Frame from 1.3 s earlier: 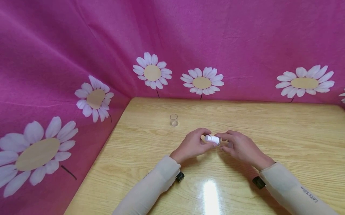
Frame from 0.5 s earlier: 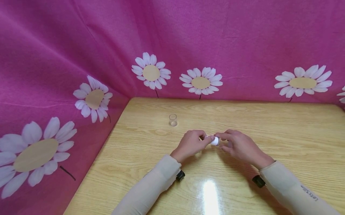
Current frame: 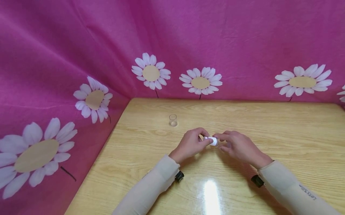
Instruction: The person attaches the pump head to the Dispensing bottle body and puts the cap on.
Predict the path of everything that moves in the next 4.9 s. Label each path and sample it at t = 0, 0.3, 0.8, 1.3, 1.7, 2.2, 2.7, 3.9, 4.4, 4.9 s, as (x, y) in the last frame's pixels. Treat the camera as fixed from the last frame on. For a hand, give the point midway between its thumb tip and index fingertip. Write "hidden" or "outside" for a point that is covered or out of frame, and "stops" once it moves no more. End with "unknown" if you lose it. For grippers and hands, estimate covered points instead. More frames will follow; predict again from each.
left hand: (211, 138) (212, 137) (211, 136) (195, 131) (188, 126) (179, 122) (173, 115) (171, 121) (172, 120) (174, 118)

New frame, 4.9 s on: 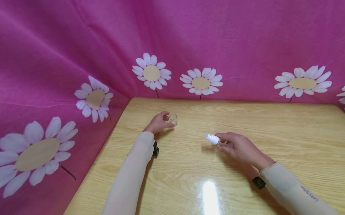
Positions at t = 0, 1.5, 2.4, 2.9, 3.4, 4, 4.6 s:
white pump head: (213, 139) (215, 141) (215, 139) (215, 137) (214, 133) (219, 128) (219, 129)
clear dispensing bottle body: (224, 143) (227, 145) (227, 143) (226, 141) (225, 137) (229, 133) (229, 134)
clear plastic cap: (174, 120) (173, 120) (173, 118) (171, 117) (174, 120) (179, 121) (182, 123)
left hand: (174, 119) (178, 119) (177, 117) (176, 116) (178, 119) (182, 120) (186, 123)
right hand: (218, 140) (220, 142) (220, 140) (219, 138) (219, 136) (224, 131) (224, 131)

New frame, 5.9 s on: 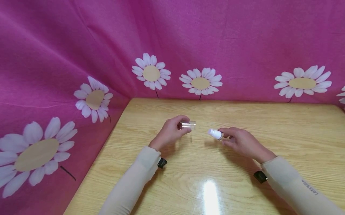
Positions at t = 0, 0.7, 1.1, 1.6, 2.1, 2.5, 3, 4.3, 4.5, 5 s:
white pump head: (216, 134) (215, 134) (214, 134) (215, 134) (215, 132) (216, 124) (216, 113) (223, 109) stops
clear dispensing bottle body: (226, 138) (225, 139) (224, 138) (225, 138) (225, 137) (224, 131) (222, 124) (221, 120) stops
clear plastic cap: (189, 125) (194, 128) (194, 129) (180, 118) (177, 118) (178, 120) (174, 121) stops
left hand: (192, 125) (196, 126) (195, 127) (183, 117) (179, 117) (179, 121) (177, 122) (197, 117) (193, 117) (179, 112)
right hand: (220, 136) (220, 137) (219, 137) (219, 136) (220, 135) (219, 129) (217, 119) (219, 117) stops

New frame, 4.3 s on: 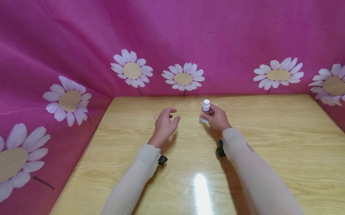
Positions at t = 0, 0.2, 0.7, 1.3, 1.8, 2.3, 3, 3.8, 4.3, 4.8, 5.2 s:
white pump head: (206, 105) (206, 104) (206, 105) (203, 105) (199, 106) stops
clear dispensing bottle body: (205, 115) (205, 115) (205, 115) (202, 116) (197, 116) stops
clear plastic cap: (156, 118) (156, 118) (156, 118) (156, 118) (160, 119) (164, 118) (167, 111) (168, 107) (172, 103) (182, 101) (189, 99)
left hand: (181, 113) (178, 114) (163, 109) (162, 115) (165, 120) (169, 118) (171, 112) (173, 106) (175, 102) (184, 97) (191, 98)
right hand: (203, 112) (203, 112) (203, 112) (200, 112) (196, 113) stops

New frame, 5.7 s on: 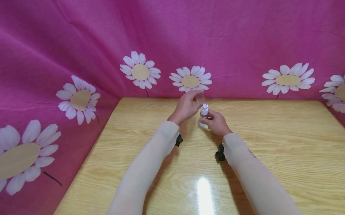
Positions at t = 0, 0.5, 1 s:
clear plastic cap: (201, 100) (205, 108) (205, 108)
left hand: (204, 98) (207, 107) (207, 106)

